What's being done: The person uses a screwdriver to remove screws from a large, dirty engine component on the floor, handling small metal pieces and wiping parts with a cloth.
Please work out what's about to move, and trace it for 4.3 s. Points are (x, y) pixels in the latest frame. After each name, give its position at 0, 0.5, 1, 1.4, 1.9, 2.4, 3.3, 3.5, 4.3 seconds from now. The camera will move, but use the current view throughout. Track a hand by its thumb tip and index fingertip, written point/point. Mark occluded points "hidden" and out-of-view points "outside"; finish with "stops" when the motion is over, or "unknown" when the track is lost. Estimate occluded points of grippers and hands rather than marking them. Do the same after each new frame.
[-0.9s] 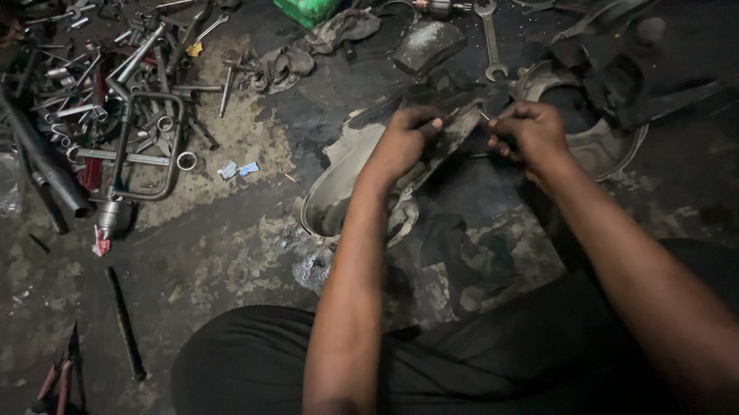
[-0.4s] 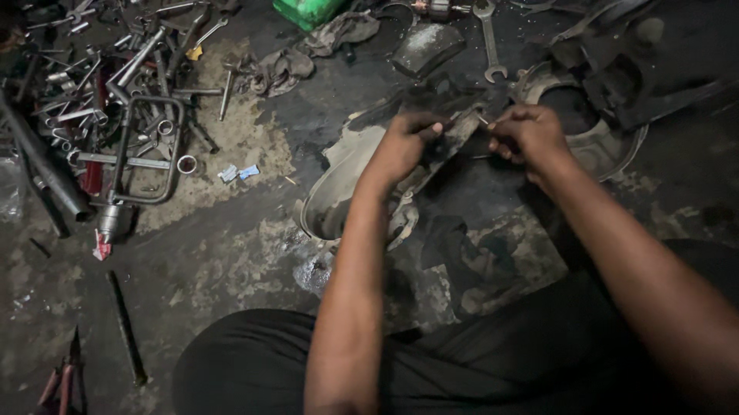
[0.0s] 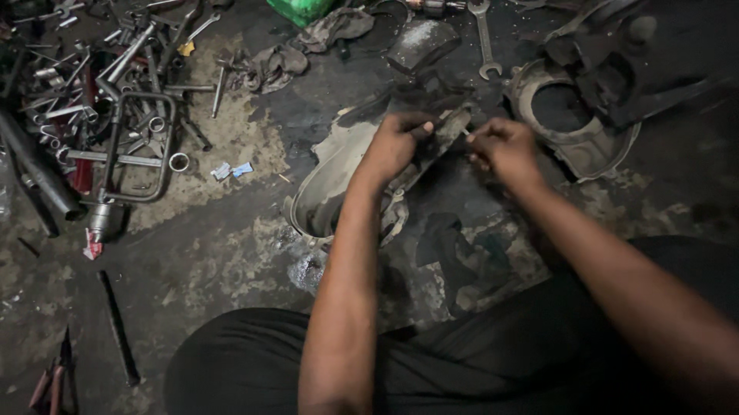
small thin metal pin: (466, 133) (469, 129) (469, 125) (484, 114) (474, 128) (495, 112) hidden hidden (494, 126)
left hand: (432, 127)/(434, 121) (429, 129)/(431, 124) (429, 129)/(434, 123) (432, 130)/(433, 124) (432, 130)/(435, 124) (440, 143)/(440, 135) (449, 186)/(448, 187) stops
right hand: (472, 139)/(475, 140) (475, 136)/(470, 139) (478, 134)/(470, 139) (493, 125)/(490, 123) (483, 133)/(476, 138) (499, 120)/(494, 123) (488, 162)/(489, 151) (482, 158)/(483, 149) (503, 133)/(510, 130)

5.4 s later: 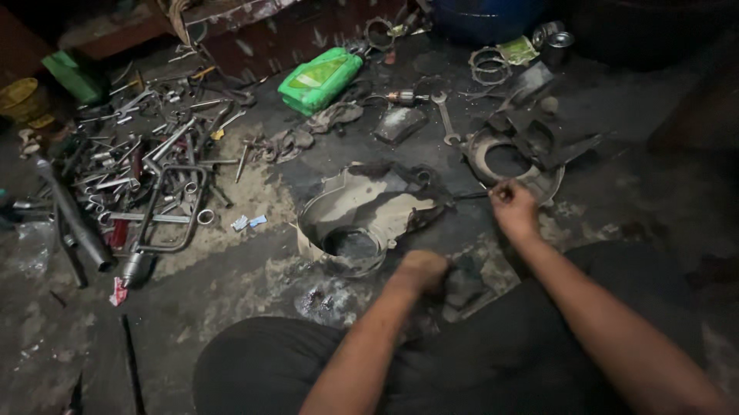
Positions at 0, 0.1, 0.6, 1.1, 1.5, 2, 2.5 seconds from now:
small thin metal pin: (484, 187) (479, 188) (468, 189) hidden hidden hidden (496, 177)
dark greasy cloth: (460, 284) (452, 269) (463, 221) (461, 224) (469, 214) (466, 248) (465, 285)
left hand: (438, 282)/(436, 272) (446, 262)/(438, 251) (435, 204)/(434, 192) (454, 201)/(447, 183) (460, 207)/(457, 192) (467, 245)/(462, 241) (482, 241)/(476, 237)
right hand: (491, 192)/(496, 192) (489, 193)/(492, 192) (484, 193)/(479, 185) (481, 197)/(477, 190) (484, 195)/(480, 190) (497, 193)/(501, 182) (505, 175)/(508, 176)

